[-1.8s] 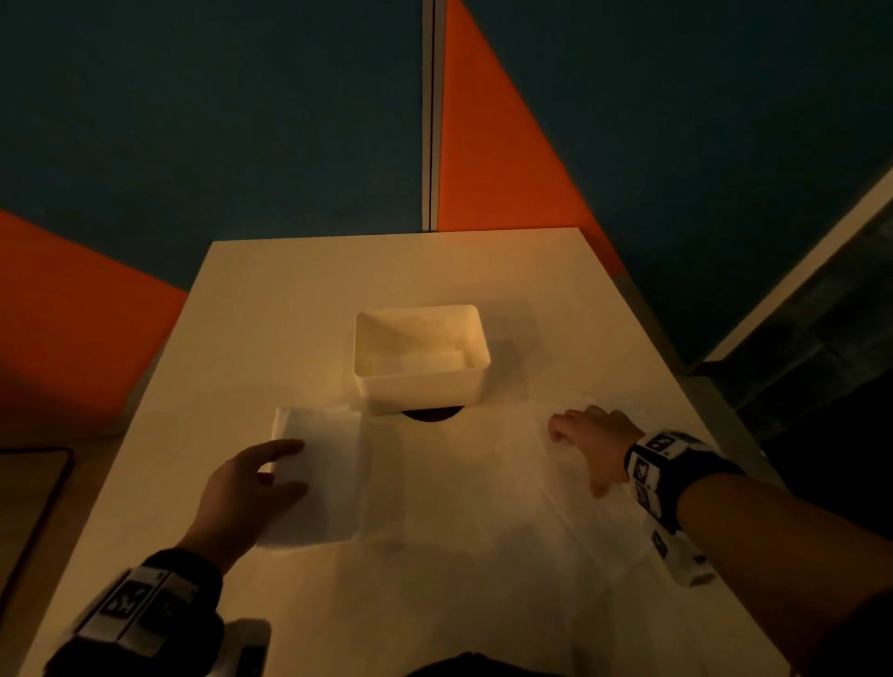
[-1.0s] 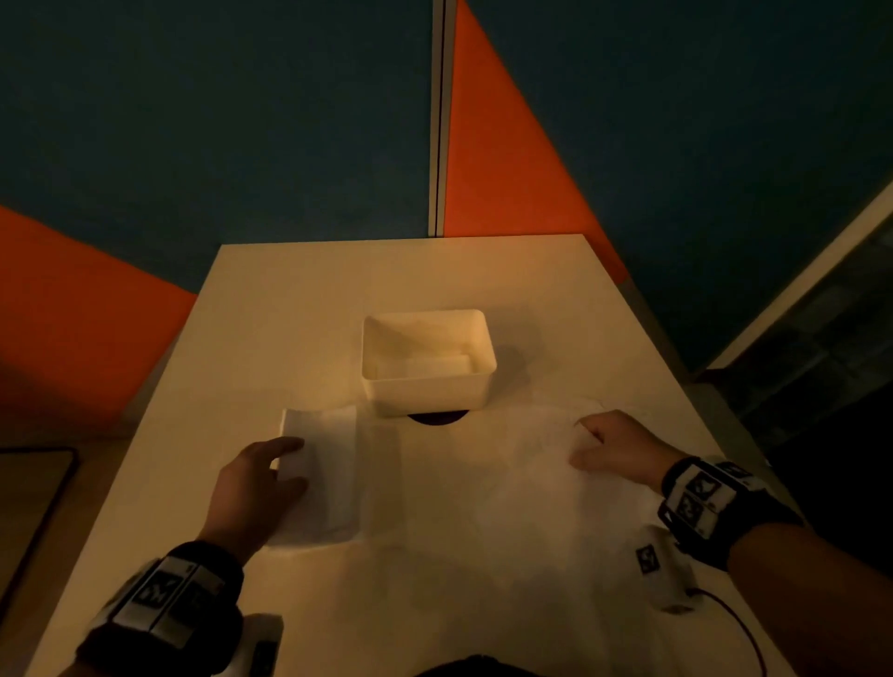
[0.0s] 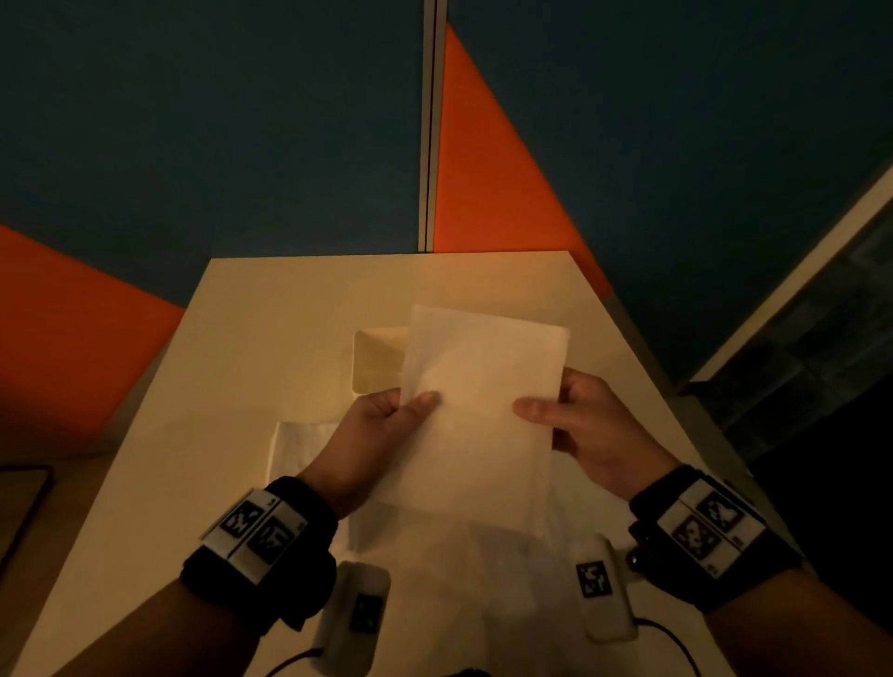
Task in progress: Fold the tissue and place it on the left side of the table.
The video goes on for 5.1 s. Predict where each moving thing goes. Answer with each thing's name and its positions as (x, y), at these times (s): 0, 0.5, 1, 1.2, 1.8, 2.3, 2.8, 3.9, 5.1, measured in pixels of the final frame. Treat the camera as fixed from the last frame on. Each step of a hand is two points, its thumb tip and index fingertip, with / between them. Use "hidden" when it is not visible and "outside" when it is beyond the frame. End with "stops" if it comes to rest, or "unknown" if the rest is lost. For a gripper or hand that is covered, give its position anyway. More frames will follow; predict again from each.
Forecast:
white tissue: (477, 419) (501, 443) (471, 473) (392, 453) (330, 488) (339, 482) (309, 464) (309, 464) hidden
white tissue: hidden hidden hidden hidden (541, 496) (541, 496) (518, 497) (465, 426) (326, 487)
left hand: (435, 394)/(449, 419) (421, 427)/(449, 421) (437, 445)/(460, 423) (364, 436)/(379, 411) (304, 499)/(307, 467) (305, 497)/(308, 466) (294, 493)/(289, 458) (436, 397)/(443, 393) (308, 476)/(306, 451)
right hand: (516, 401)/(511, 376) (538, 400)/(531, 396) (493, 401)/(473, 380) (550, 408)/(541, 385) (585, 506)/(566, 427) (531, 525)/(521, 448) (528, 481)/(530, 465) (508, 398)/(495, 372) (523, 468)/(528, 433)

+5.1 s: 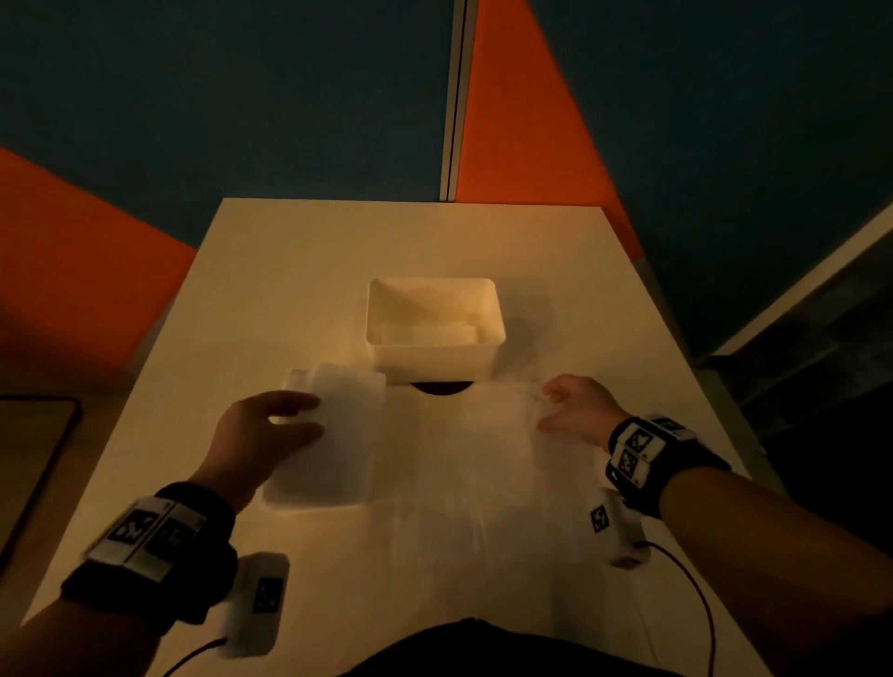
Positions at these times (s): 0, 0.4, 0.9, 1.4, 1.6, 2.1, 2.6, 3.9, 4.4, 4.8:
white tissue: (502, 447) (495, 442) (496, 438) (515, 414) (515, 405) (497, 369) (527, 381) (319, 434) (317, 436) (323, 418)
white tissue: hidden hidden hidden hidden hidden hidden hidden (526, 480) (534, 489) (546, 476)
left hand: (318, 423)/(317, 398) (311, 436)/(308, 409) (305, 439)/(302, 412) (371, 403)/(369, 391) (430, 389)/(432, 389) (441, 352)/(459, 341) (472, 347)/(495, 346) (301, 427)/(300, 393) (302, 429)/(311, 393) (312, 433)/(310, 388)
right hand: (537, 429)/(545, 396) (516, 447)/(549, 394) (518, 443)/(536, 400) (536, 389)/(533, 390) (534, 358)/(521, 348) (547, 359)/(534, 333) (545, 315)/(560, 329) (531, 480)/(537, 433) (538, 471)/(540, 449) (559, 439)/(556, 432)

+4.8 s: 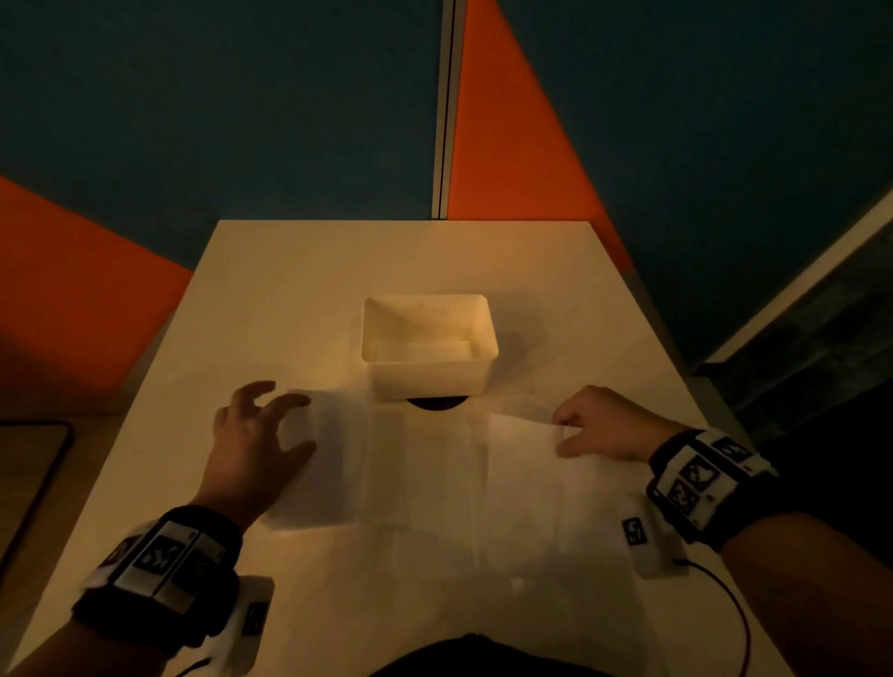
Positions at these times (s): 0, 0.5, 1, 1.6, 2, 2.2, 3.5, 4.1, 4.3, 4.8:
white tissue: (541, 489) (492, 388) (477, 426) (470, 455) (337, 440) (320, 453) (298, 406) stops
white tissue: hidden hidden hidden hidden (470, 477) (470, 477) (478, 416) (463, 370) (468, 367) (484, 399)
left hand: (309, 452)/(307, 407) (439, 386)/(447, 409) (429, 396)/(443, 378) (444, 432)/(467, 399) (329, 422)/(336, 388) (304, 442)/(301, 403) (380, 408)/(380, 429) (424, 365)/(435, 345) (428, 361)/(435, 337) (401, 353)/(422, 365)
right hand: (553, 452)/(550, 445) (535, 357)/(515, 342) (528, 385)/(519, 375) (473, 382)/(461, 378) (478, 465)/(480, 425) (480, 499)/(484, 437) (503, 396)/(490, 388) (517, 372)/(497, 347) (515, 369)/(501, 337) (536, 373)/(534, 371)

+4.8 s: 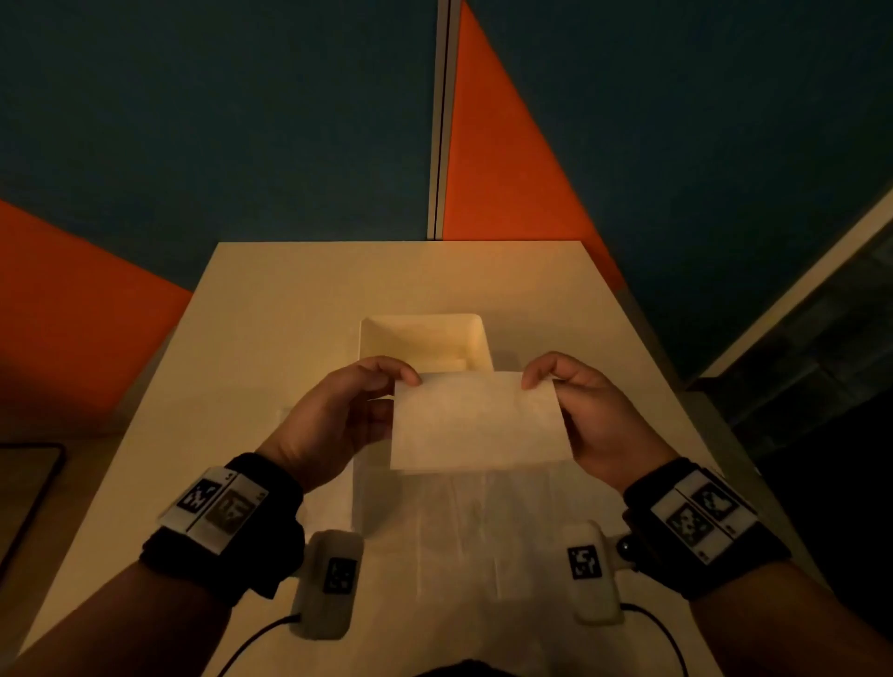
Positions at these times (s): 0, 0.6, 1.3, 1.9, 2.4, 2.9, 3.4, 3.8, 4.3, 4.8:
white tissue: (477, 420) (462, 467) (328, 469) (326, 476) stops
white tissue: hidden hidden (517, 481) (515, 481) (499, 485) (506, 487) (510, 487) (489, 437) (482, 392) (498, 409)
left hand: (398, 373)/(418, 386) (451, 443)/(461, 420) (313, 470)/(313, 432) (303, 482)/(303, 442) (306, 483)/(305, 437) (308, 483)/(309, 438) (309, 481)/(311, 435) (370, 451)/(367, 419) (458, 384)/(467, 384) (441, 386)/(464, 373)
right hand: (529, 392)/(527, 390) (498, 386)/(475, 369) (533, 483)/(531, 423) (531, 483)/(535, 432) (526, 443)/(523, 434) (531, 444)/(512, 435) (528, 452)/(524, 448) (516, 398)/(522, 400) (533, 340)/(524, 332) (536, 372)/(525, 365)

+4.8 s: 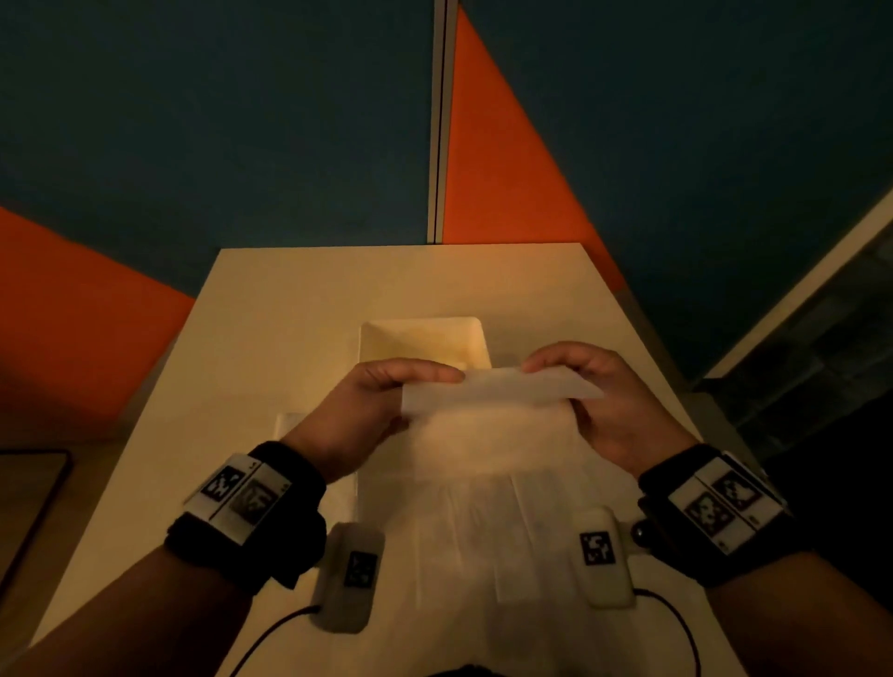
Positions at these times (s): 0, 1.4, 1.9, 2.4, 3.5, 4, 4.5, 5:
white tissue: (495, 412) (322, 480) (315, 480) (318, 481) hidden hidden hidden hidden
white tissue: hidden (472, 489) (478, 489) (484, 485) (490, 379) (449, 450) (315, 472) (306, 476)
left hand: (438, 390)/(461, 377) (305, 483)/(312, 450) (290, 480)/(299, 446) (300, 472)/(297, 436) (438, 391)/(454, 361) (439, 405)/(471, 387) (322, 451)/(325, 420) (308, 473)/(308, 435)
right hand: (533, 375)/(522, 368) (495, 493)/(492, 433) (494, 492)/(492, 443) (504, 445)/(516, 447) (537, 352)/(527, 325) (476, 380)/(471, 383) (477, 507)/(473, 454) (478, 517)/(475, 463)

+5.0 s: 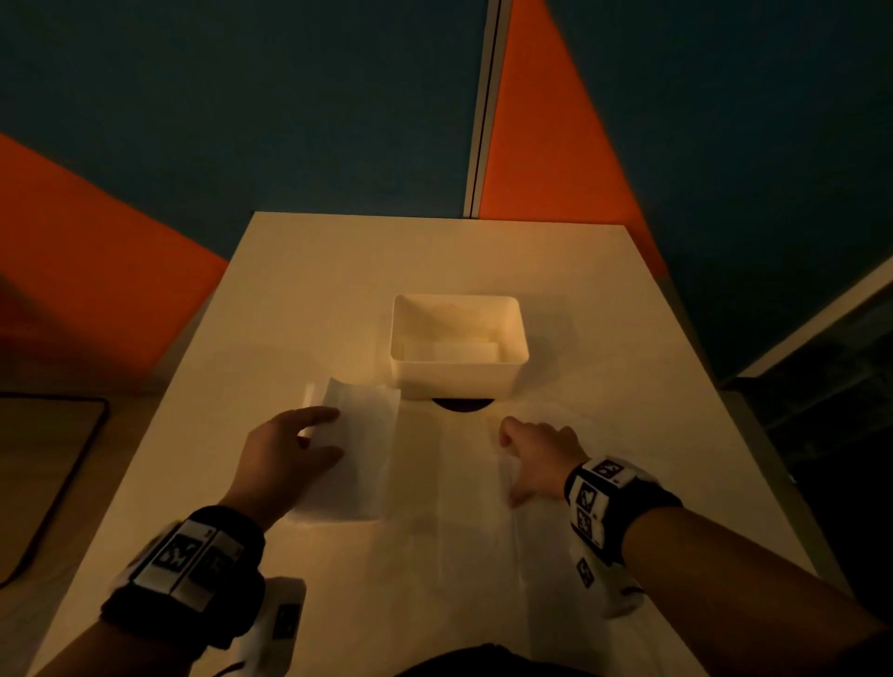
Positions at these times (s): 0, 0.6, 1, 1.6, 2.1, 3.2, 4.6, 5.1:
white tissue: (349, 451) (352, 472) (352, 472) (352, 472) (352, 472) hidden hidden hidden
white tissue: (481, 503) (485, 495) (528, 431) (505, 381) (525, 433) (347, 455) stops
white tissue: hidden hidden hidden hidden hidden (509, 477) (518, 482) (536, 429)
left hand: (338, 443)/(339, 405) (329, 454)/(323, 416) (397, 410)/(393, 397) (468, 372)/(478, 365) (461, 415)/(512, 391) (335, 455)/(341, 424) (326, 441)/(318, 390) (356, 418)/(346, 377)
right hand: (503, 500)/(503, 446) (508, 493)/(517, 483) (542, 405)/(534, 394) (550, 378)/(537, 351) (540, 375)/(538, 381) (541, 483)/(525, 417) (538, 469)/(534, 441) (554, 403)/(555, 406)

